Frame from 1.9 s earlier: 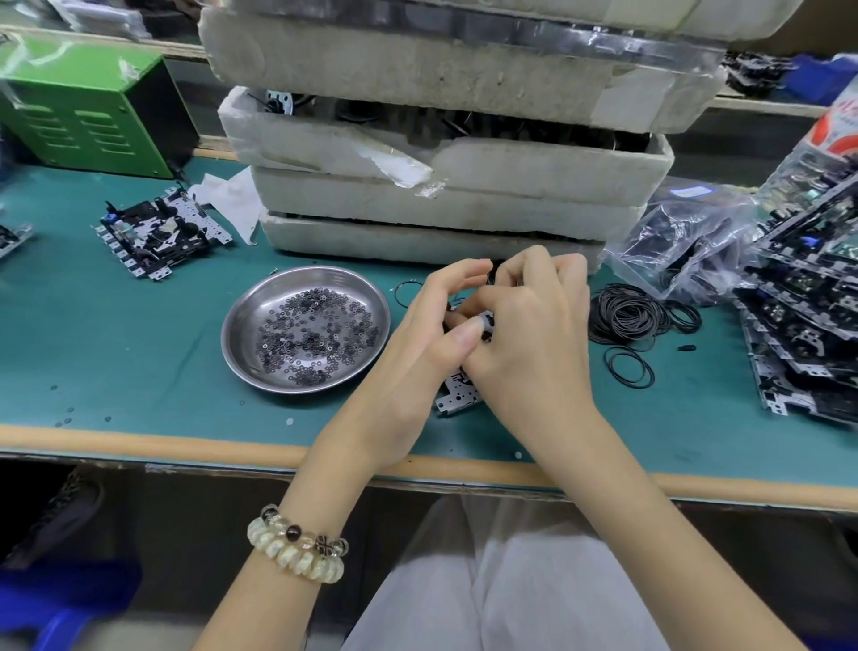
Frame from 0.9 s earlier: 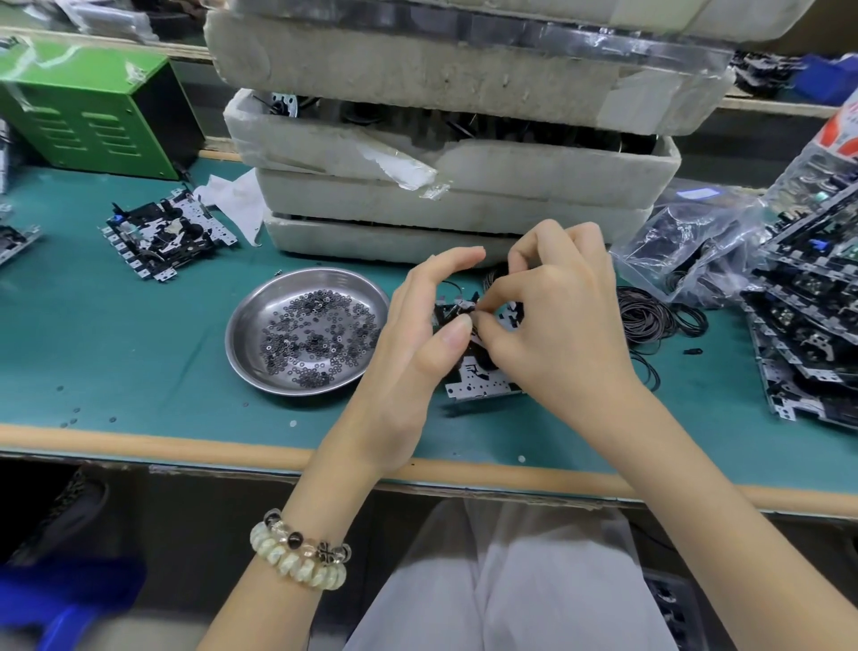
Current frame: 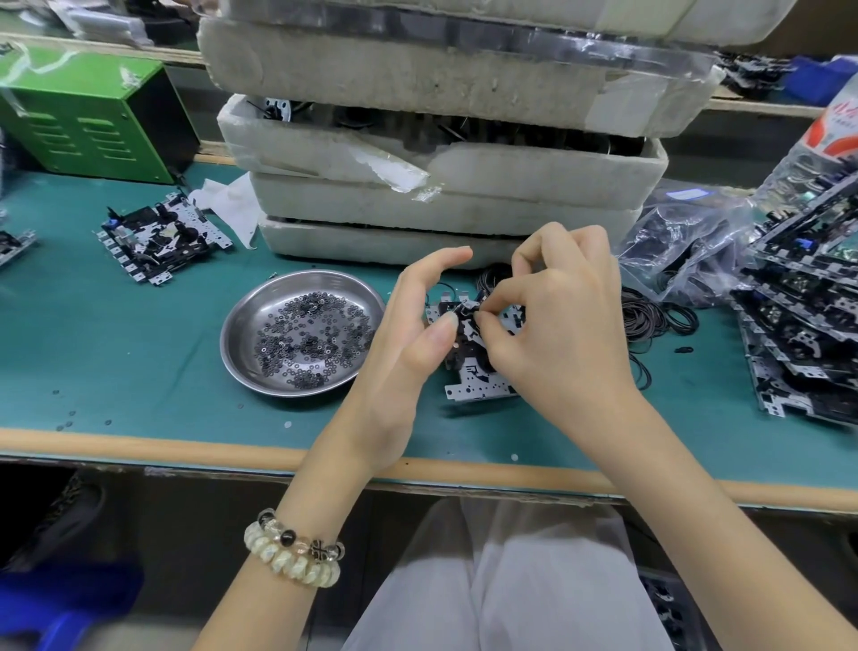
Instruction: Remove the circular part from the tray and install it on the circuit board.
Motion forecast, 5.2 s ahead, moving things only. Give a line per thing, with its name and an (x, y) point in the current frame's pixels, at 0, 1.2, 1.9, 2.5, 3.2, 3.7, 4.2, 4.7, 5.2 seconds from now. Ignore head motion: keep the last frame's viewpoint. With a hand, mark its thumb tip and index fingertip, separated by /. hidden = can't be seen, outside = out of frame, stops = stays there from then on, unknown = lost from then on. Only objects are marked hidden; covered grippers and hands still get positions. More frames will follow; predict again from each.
metal and black cassette mechanism board: (472, 352) (631, 303) outside hidden hidden hidden hidden hidden hidden
thin black rubber belt: hidden hidden hidden hidden (627, 365) (619, 333) (612, 335) (701, 328) (690, 326)
left hand: (458, 309)/(477, 252) (491, 304)/(514, 244) (607, 289)/(628, 259) (585, 290)/(615, 265) (530, 281)/(567, 259) (574, 287)/(586, 274) (603, 339)/(608, 335) (611, 355)/(616, 355) (574, 320)/(587, 300)
right hand: (496, 312)/(495, 317) (595, 377)/(625, 222) outside outside (646, 372)/(644, 375) (633, 339)/(627, 336) (622, 337)/(619, 336) (741, 327)/(736, 328) (726, 325)/(713, 328)

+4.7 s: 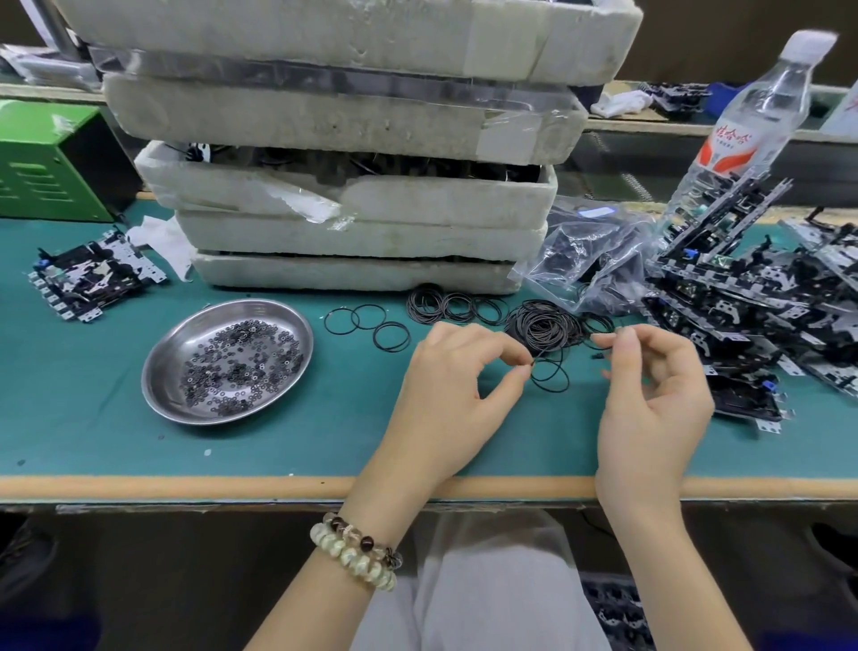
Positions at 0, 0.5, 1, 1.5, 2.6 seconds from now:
thin black rubber belt: (597, 336) (587, 334) (400, 360) (370, 370) (381, 366)
left hand: (521, 365)/(526, 365) (481, 334)/(493, 315) (53, 336)/(51, 340) outside outside
right hand: (630, 332)/(623, 334) (616, 331)/(607, 335) (427, 353)/(421, 360) (394, 363)/(389, 371) (401, 357)/(402, 359)

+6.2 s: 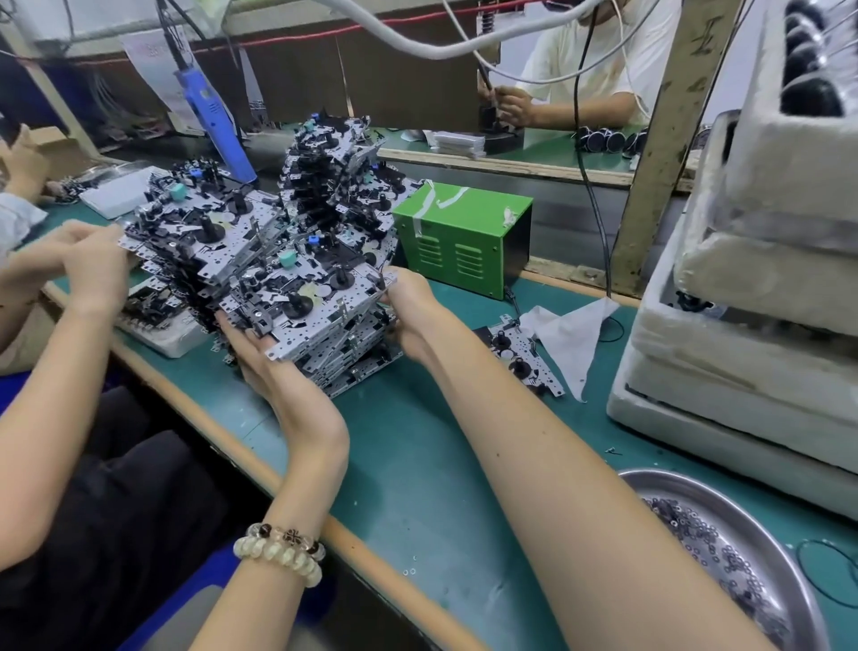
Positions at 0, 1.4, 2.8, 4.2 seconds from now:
stack of cassette mechanism boards: (322, 329) hidden (491, 444) (715, 649)
metal and black cassette mechanism board: (306, 289) hidden (483, 390) outside

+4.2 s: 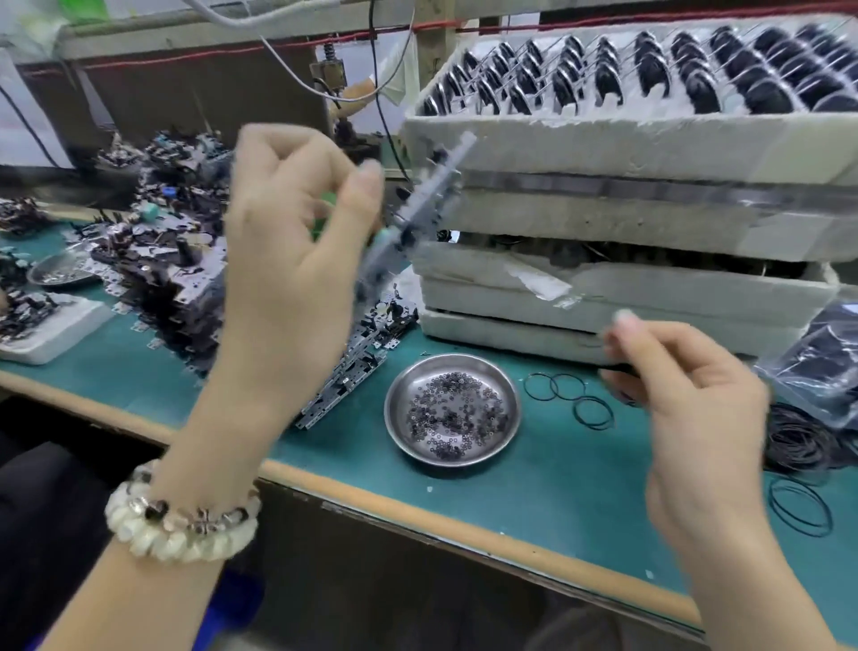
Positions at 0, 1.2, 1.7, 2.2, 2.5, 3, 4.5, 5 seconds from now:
thin black rubber belt: hidden (750, 443) (764, 442) (839, 449) (710, 462) (692, 477) hidden hidden
metal and black cassette mechanism board: (409, 221) (643, 483) (643, 483) (643, 483) (643, 483) (643, 483) (643, 483) (667, 488)
round metal and black flywheel: hidden hidden hidden (681, 356) (650, 461) (663, 467) (691, 476) (710, 472)
left hand: (367, 165)/(367, 224) (570, 39)/(525, 75) unknown
right hand: (625, 321)/(610, 342) (792, 452)/(781, 465) (809, 454)/(793, 452) outside/(833, 440) (750, 453)/(742, 484) (712, 451)/(740, 500) (696, 494)/(774, 489) (702, 486)/(779, 504)

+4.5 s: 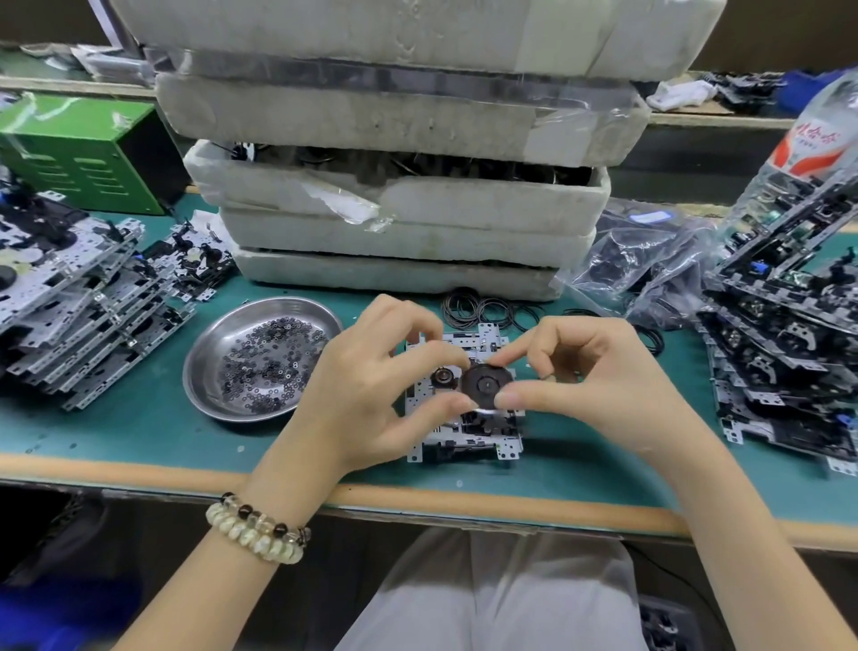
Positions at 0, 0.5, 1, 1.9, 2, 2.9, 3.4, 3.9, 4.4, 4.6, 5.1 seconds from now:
metal and black cassette mechanism board: (465, 409) (474, 401) (473, 402) (473, 402) (473, 402) (443, 345) (394, 390) stops
round metal and black flywheel: (487, 385) (507, 379) (499, 367) (499, 367) (497, 367) hidden hidden hidden hidden hidden hidden
left hand: (471, 364)/(452, 351) (444, 331)/(432, 345) (452, 348)/(492, 350) (445, 343)/(487, 359) (450, 352)/(493, 370) (275, 290)/(261, 238) (167, 305)/(131, 260) (168, 308)/(133, 263) (173, 306)/(142, 261) (201, 300)/(196, 257) (429, 356)/(437, 285)
right hand: (487, 402)/(551, 384) (501, 394)/(559, 397) (491, 383)/(525, 410) (536, 405)/(530, 409) (559, 402)/(558, 420) (493, 314)/(499, 350) (331, 387)/(333, 401) (311, 341)/(300, 360) (319, 336)/(296, 354) (284, 325)/(302, 320) (425, 343)/(435, 344)

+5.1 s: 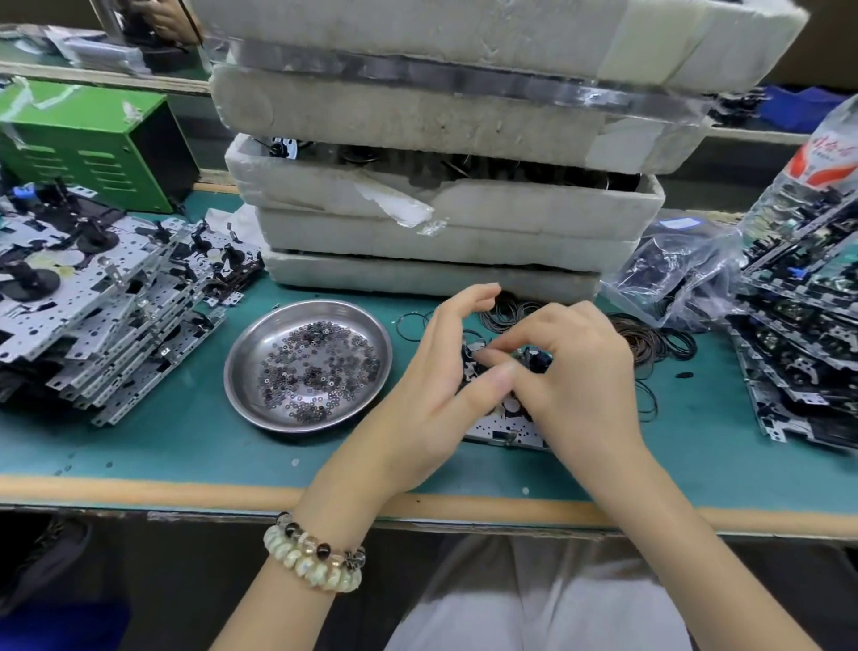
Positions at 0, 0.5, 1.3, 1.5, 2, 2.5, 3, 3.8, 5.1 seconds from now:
metal and black cassette mechanism board: (507, 403) (507, 403) (507, 403) (507, 403) (507, 403) (507, 403) (496, 391) (513, 398) (856, 280)
left hand: (505, 363)/(497, 289) (500, 359)/(508, 301) (498, 344)/(507, 303) (511, 340)/(504, 303) (504, 347)/(512, 309) (491, 344)/(510, 311) (473, 333)/(501, 278) (495, 319)/(508, 283) (513, 325)/(524, 289)
right hand: (481, 349)/(489, 350) (492, 340)/(496, 349) (517, 348)/(511, 368) (511, 355)/(512, 372) (493, 350)/(486, 354) (493, 343)/(490, 333) (501, 342)/(507, 356) (502, 474)/(504, 316) (852, 260)/(851, 232)

